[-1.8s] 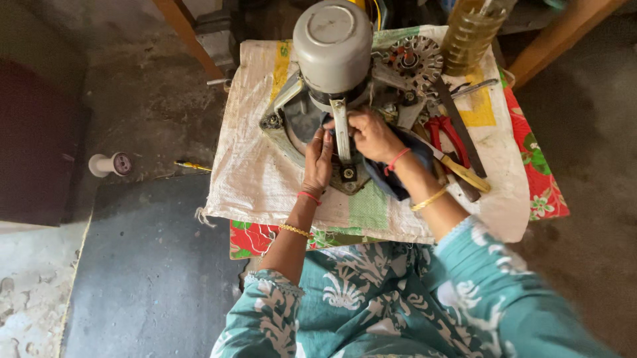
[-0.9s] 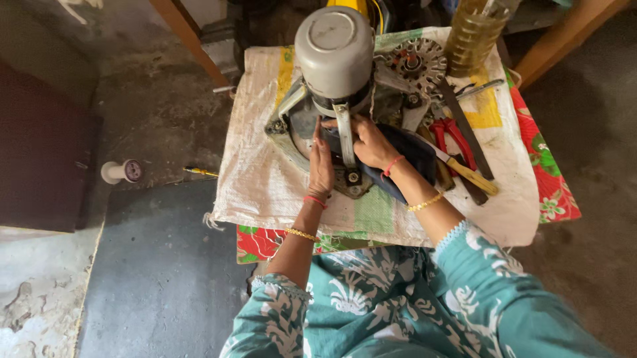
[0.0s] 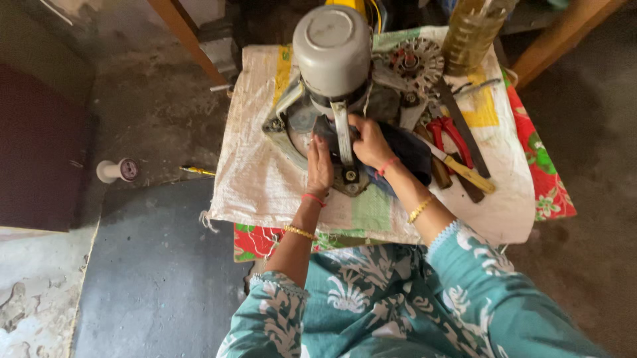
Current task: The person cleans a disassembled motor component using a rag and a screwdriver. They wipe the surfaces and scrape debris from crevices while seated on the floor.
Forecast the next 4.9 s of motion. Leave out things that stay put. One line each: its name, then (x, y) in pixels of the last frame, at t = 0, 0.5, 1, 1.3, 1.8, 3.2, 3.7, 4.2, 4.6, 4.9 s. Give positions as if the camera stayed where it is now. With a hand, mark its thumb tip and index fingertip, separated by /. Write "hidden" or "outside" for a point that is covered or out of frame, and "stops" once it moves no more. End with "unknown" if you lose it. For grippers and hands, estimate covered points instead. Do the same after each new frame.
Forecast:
dark blue rag: (404, 157) (406, 182) (403, 173) (405, 178) (446, 105) (429, 131) (432, 130) (425, 135) stops
black round disc: (331, 142) (327, 136) (327, 138) (310, 130) stops
white motor wire: (367, 97) (367, 97) (367, 97) (373, 104) (404, 85) (366, 42) stops
left hand: (324, 137)/(316, 125) (318, 136)/(309, 125) (332, 153)/(323, 132) (317, 137)/(312, 133) (317, 140)/(291, 127) (319, 142)/(282, 123) stops
right hand: (351, 137)/(336, 121) (395, 136)/(385, 126) (355, 129)/(376, 118) (375, 129)/(383, 124) (433, 70)/(462, 48) (358, 129)/(362, 130) (360, 140)/(363, 135) (355, 135)/(344, 119) (351, 129)/(359, 113) (349, 129)/(355, 116)

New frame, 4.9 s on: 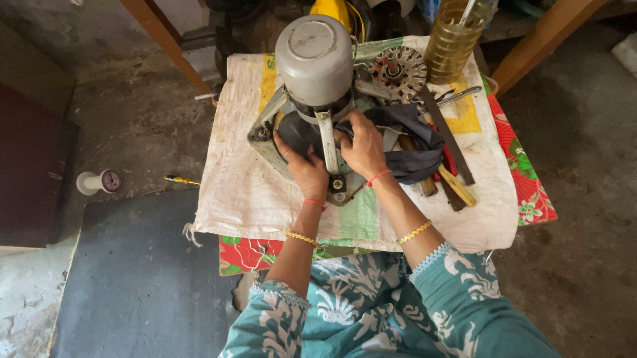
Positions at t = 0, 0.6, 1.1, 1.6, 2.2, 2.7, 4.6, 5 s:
dark blue rag: (414, 141) (413, 137) (415, 139) (414, 138) (413, 142) (416, 140) hidden (418, 118)
left hand: (310, 149)/(271, 131) (311, 147)/(274, 128) (310, 149)/(273, 130) (310, 149)/(272, 131) (309, 147)/(269, 129) (308, 148)/(270, 129) (296, 137)/(283, 133) (307, 125)/(275, 119)
right hand: (338, 134)/(345, 121) (342, 142)/(330, 127) (348, 139)/(335, 128) (354, 135)/(352, 132) (355, 125)/(351, 126) (351, 148)/(353, 142) unknown

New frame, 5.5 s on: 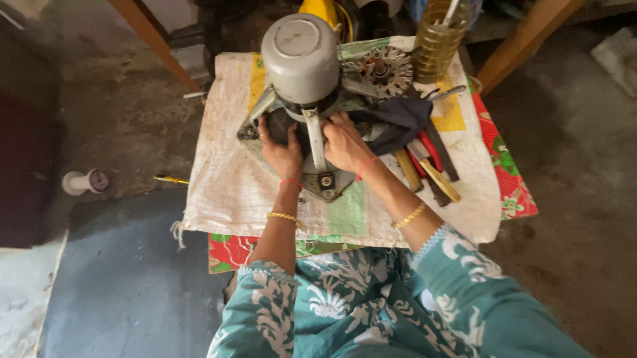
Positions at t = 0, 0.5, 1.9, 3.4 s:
dark blue rag: (398, 121) (398, 119) (402, 122) (401, 136)
left hand: (292, 125)/(262, 114) (292, 124)/(262, 112) (295, 125)/(263, 114) (316, 134)/(319, 138)
right hand: (331, 140)/(320, 133) (327, 136)/(320, 130) (356, 134)/(354, 130) (421, 126)/(426, 115)

